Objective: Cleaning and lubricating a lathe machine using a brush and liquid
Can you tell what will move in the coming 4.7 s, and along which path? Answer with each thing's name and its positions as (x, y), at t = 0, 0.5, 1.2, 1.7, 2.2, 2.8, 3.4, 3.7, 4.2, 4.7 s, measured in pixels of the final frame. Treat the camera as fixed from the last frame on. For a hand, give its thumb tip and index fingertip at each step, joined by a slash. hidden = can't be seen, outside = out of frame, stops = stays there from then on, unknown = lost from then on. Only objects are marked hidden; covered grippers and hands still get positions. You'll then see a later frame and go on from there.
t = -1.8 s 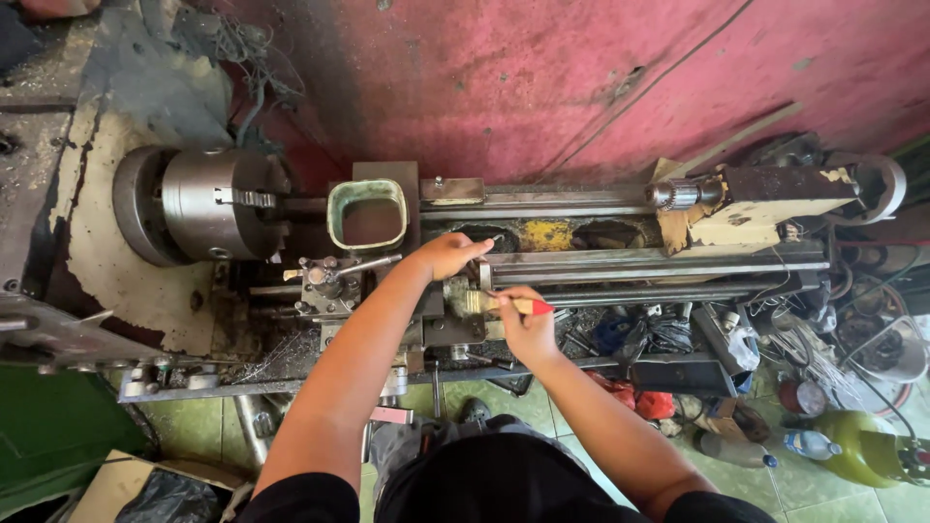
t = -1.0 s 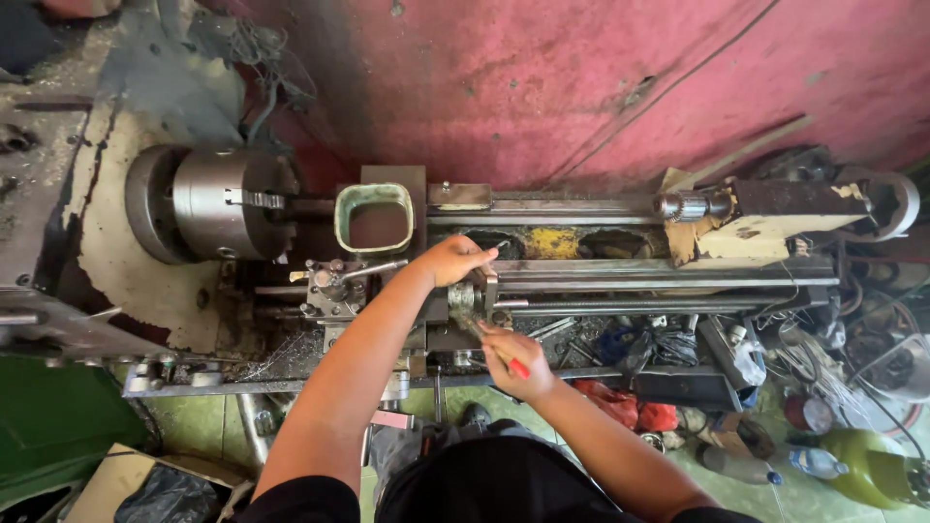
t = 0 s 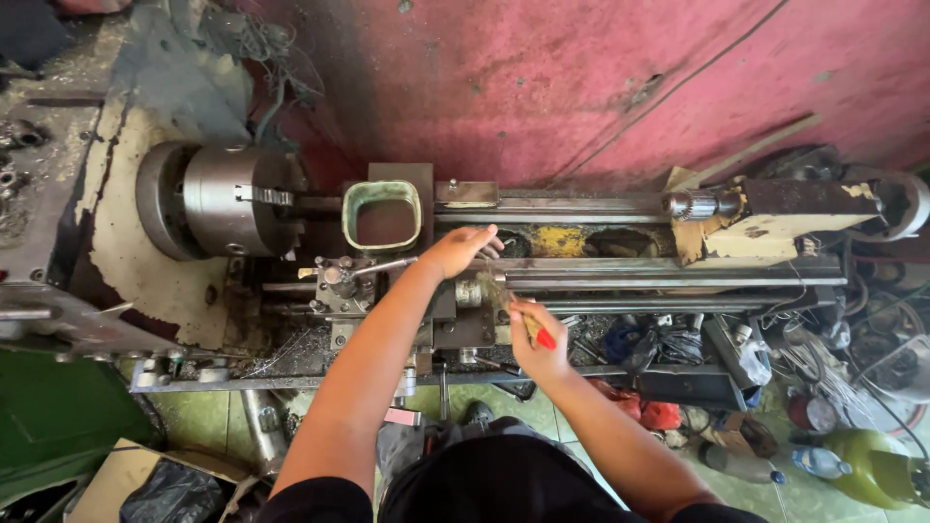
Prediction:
red-tipped wooden paintbrush: (526, 318) (516, 340) (548, 323) (519, 335) (481, 345) (485, 341) (461, 367) (470, 352) (463, 371) (453, 352)
left hand: (497, 226)/(503, 249) (500, 232)/(505, 254) (481, 249)/(487, 242) (407, 280)/(415, 262) (394, 263)/(379, 255) (400, 283)/(378, 265) (398, 283)/(379, 263) (398, 286)/(380, 263) stops
right hand: (513, 312)/(508, 308) (506, 338)/(504, 332) (548, 317)/(542, 316) (506, 331)/(502, 324) (473, 345)/(465, 338) (492, 351)/(473, 345) (481, 385)/(455, 383) (474, 358)/(456, 347) (478, 385)/(457, 381) (453, 359)/(441, 347)

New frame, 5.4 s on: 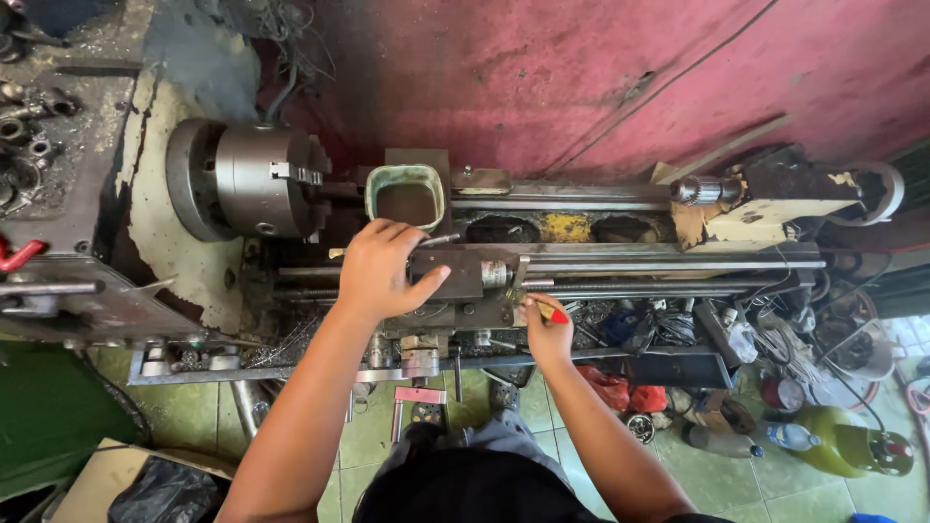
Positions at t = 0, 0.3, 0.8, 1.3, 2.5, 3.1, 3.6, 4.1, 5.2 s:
red-tipped wooden paintbrush: (539, 307) (524, 313) (517, 306) (514, 323) (516, 331) (510, 319) (513, 322) (488, 315) (486, 332)
right hand: (529, 302)/(526, 296) (514, 308)/(514, 303) (502, 300)/(506, 291) (503, 319)/(509, 320) (500, 331)/(501, 327) (495, 321)/(492, 310) (501, 323)/(497, 318) (469, 318)/(476, 306) (478, 337)/(472, 327)

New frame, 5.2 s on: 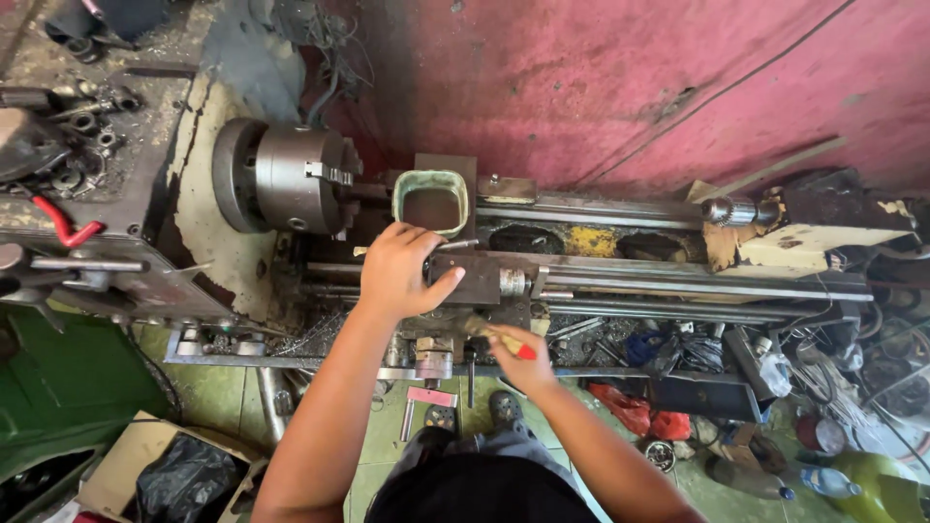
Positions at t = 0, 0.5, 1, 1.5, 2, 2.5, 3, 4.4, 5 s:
red-tipped wooden paintbrush: (501, 340) (508, 344) (460, 362) (427, 341) (430, 341) (501, 332) (471, 215) (496, 332) (449, 345)
left hand: (456, 274)/(441, 247) (459, 274)/(442, 246) (458, 276)/(442, 248) (455, 282)/(448, 246) (452, 280)/(447, 244) (445, 277)/(445, 240) (436, 265)/(425, 228) (434, 258)/(429, 243) (431, 263)/(428, 250)
right hand: (493, 344)/(488, 334) (489, 337)/(491, 327) (444, 358)/(442, 353) (413, 349)/(408, 334) (420, 348)/(414, 334) (491, 336)/(485, 324) (459, 219)/(459, 207) (494, 336)/(490, 322) (441, 349)/(437, 340)

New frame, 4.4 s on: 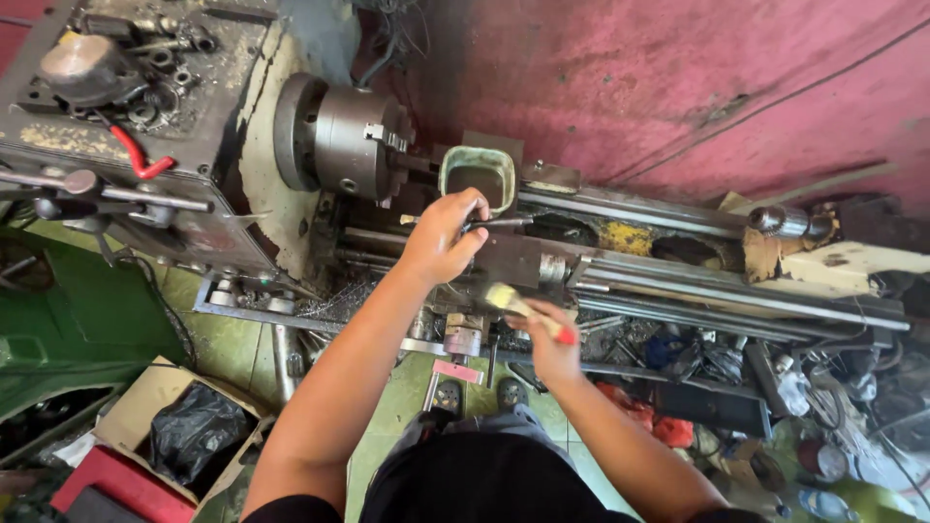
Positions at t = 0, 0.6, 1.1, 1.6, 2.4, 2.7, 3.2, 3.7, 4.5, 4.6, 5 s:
red-tipped wooden paintbrush: (532, 315) (486, 322) (491, 316) (476, 329) (513, 336) (525, 338) (528, 345) (549, 339) (481, 346) (498, 347) (484, 341)
right hand: (529, 319)/(527, 305) (477, 326)/(474, 316) (483, 324)/(479, 313) (473, 332)/(463, 317) (505, 339)/(498, 326) (519, 344)/(511, 329) (523, 349)/(514, 338) (540, 343)/(536, 330) (480, 346)/(474, 338) (494, 347)/(489, 339) (478, 344)/(474, 335)

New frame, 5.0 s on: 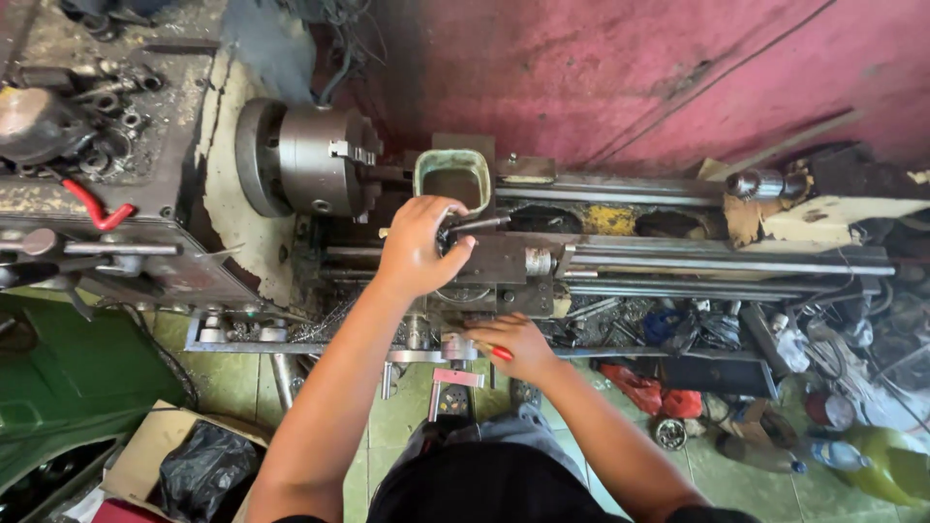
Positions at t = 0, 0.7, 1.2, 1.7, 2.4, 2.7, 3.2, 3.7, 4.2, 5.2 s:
red-tipped wooden paintbrush: (480, 343) (506, 350) (494, 345) (524, 258) (515, 253) (566, 234) (507, 312) (562, 301) (531, 333) (539, 319)
left hand: (471, 243)/(465, 214) (461, 271)/(430, 220) (461, 275)/(430, 221) (458, 274)/(431, 222) (458, 273)/(430, 223) (456, 274)/(429, 223) (459, 273)/(430, 222) (460, 282)/(421, 238) (531, 320)/(533, 251) (535, 234)/(523, 256)
right hand: (475, 347)/(469, 337) (498, 349)/(492, 343) (491, 350)/(484, 341) (515, 260)/(513, 248) (504, 256)/(505, 253) (561, 236)/(556, 235) (499, 316)/(492, 310) (550, 296)/(546, 293) (521, 329)/(518, 324) (531, 313)/(526, 304)

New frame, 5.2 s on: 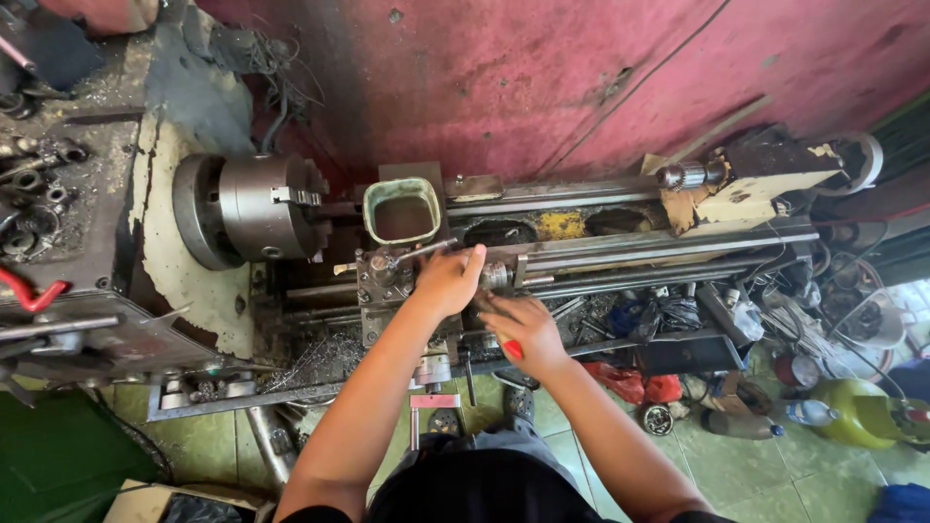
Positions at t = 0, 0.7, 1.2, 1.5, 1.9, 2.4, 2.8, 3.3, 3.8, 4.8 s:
red-tipped wooden paintbrush: (500, 330) (494, 365) (466, 350) (453, 366) (494, 348) (491, 343) (458, 379) (438, 350) (415, 357) (443, 363)
left hand: (483, 249)/(477, 272) (481, 314)/(474, 232) (454, 306)/(457, 229) (453, 304)/(455, 228) (457, 304)/(455, 228) (463, 282)/(455, 230) (457, 256)/(453, 227) (456, 246)/(452, 228) stops
right hand: (491, 325)/(484, 317) (482, 359)/(478, 353) (458, 356)/(452, 347) (439, 364)/(434, 355) (487, 351)/(485, 337) (482, 346)/(479, 332) (447, 377)/(438, 367) (438, 355)/(424, 341) (409, 354)/(397, 346) (455, 372)/(434, 361)

